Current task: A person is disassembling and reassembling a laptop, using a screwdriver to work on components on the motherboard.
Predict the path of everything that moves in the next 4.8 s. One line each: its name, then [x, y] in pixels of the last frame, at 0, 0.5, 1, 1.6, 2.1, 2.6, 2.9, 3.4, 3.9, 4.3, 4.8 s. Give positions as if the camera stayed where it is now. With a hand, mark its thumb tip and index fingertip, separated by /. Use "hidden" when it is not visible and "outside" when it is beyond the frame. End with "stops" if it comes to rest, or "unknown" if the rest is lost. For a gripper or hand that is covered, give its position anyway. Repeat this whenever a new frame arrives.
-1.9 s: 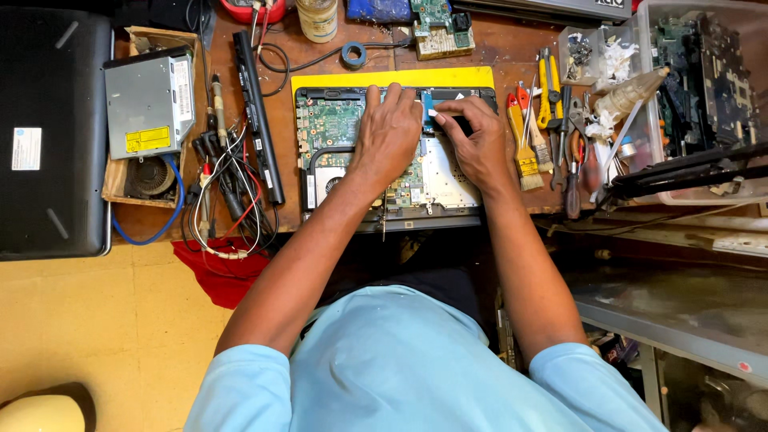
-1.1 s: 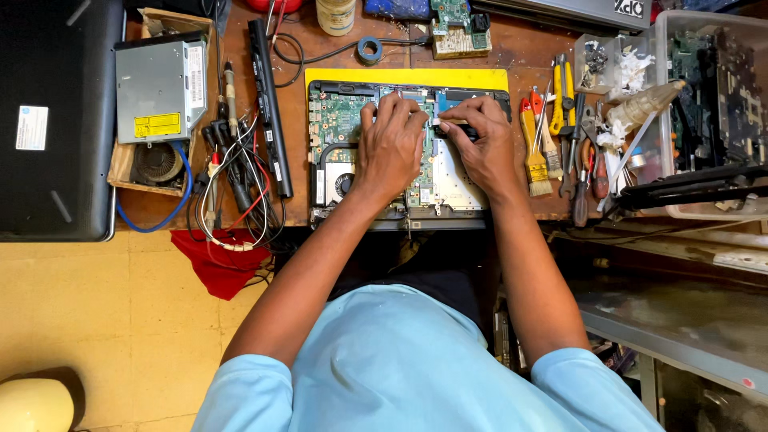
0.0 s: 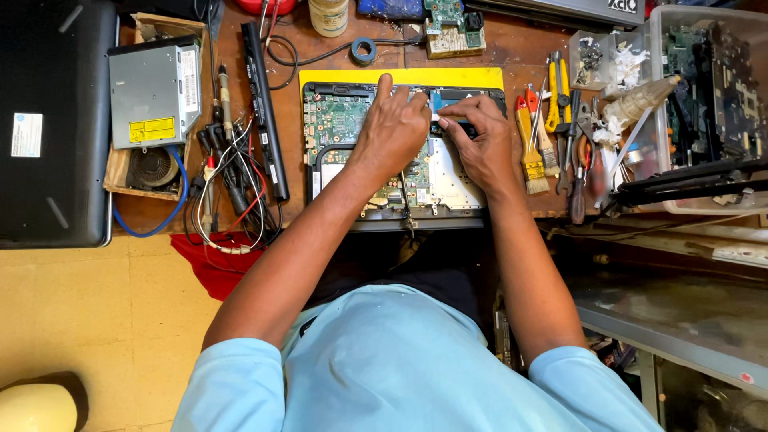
left hand: [424, 114]/[417, 125] [426, 114]/[415, 121] [419, 124]/[421, 119] [412, 131]/[422, 121] [411, 132]/[423, 122] [413, 133]/[426, 126] [414, 133]/[428, 126] [413, 137]/[427, 128] stops

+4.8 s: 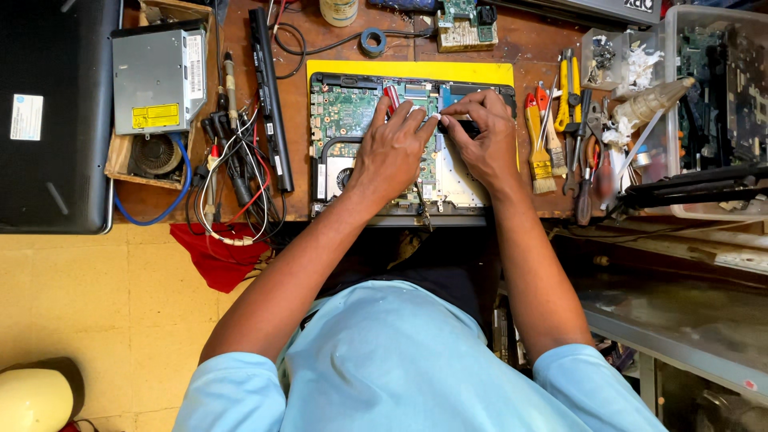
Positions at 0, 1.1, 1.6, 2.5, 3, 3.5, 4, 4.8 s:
red-handled screwdriver: [415, 181] [412, 166] [412, 166] [418, 187] stops
left hand: [417, 136]/[436, 125] [432, 123]/[427, 105] [431, 126]/[429, 109] [431, 143]/[431, 121] [431, 152]/[435, 128] stops

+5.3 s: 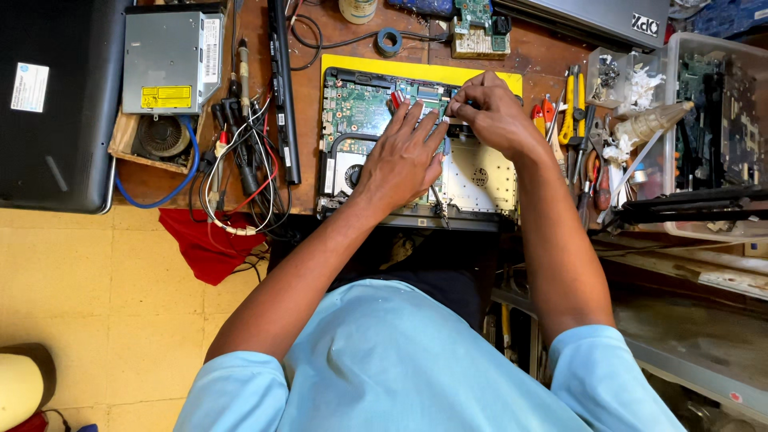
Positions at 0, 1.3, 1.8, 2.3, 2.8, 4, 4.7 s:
red-handled screwdriver: [432, 187] [432, 187] [432, 187] [429, 178] [424, 169] [430, 180] [430, 180]
left hand: [442, 157]/[446, 121] [443, 156]/[448, 120] [444, 156]/[444, 125] [438, 119]/[440, 116] [439, 123]/[436, 133] [432, 138]/[447, 120] [435, 142]/[448, 119]

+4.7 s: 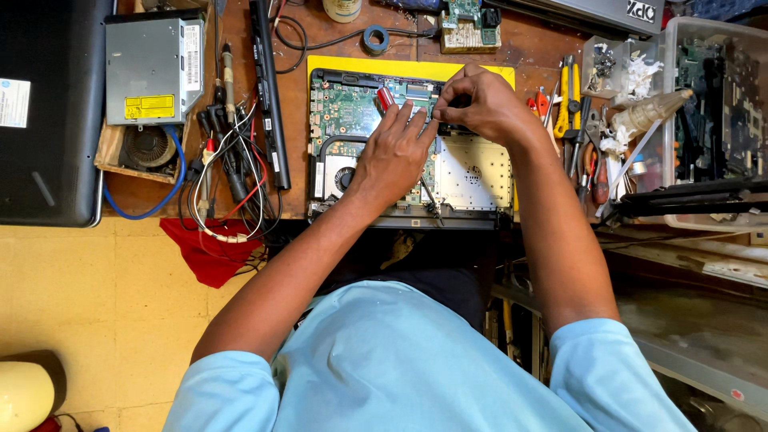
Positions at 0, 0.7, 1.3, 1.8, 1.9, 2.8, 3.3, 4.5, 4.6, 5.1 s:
white flat ribbon cable: [451, 122] [453, 120] [456, 119] [453, 122] [454, 122] [456, 121] [455, 119] [457, 117] [459, 119] [468, 121]
red-handled screwdriver: [420, 180] [420, 180] [420, 180] [420, 180] [420, 180] [420, 180] [420, 180] [420, 180] [420, 180] [411, 154]
left hand: [423, 141]/[435, 117] [424, 141]/[435, 120] [425, 145]/[435, 121] [426, 143]/[433, 117] [427, 144]/[433, 118] [427, 145]/[441, 114] [427, 145]/[436, 119] [426, 147]/[436, 123] [426, 144]/[435, 116] [391, 114]/[408, 96]
right hand: [437, 115]/[441, 114] [438, 118]/[445, 112] [442, 105]/[444, 110] [445, 122]/[452, 114] [444, 120]/[453, 112] [440, 116]/[452, 106] [435, 110]/[450, 107] [437, 107]/[452, 108] [442, 107]/[453, 107] [436, 176]/[443, 177]

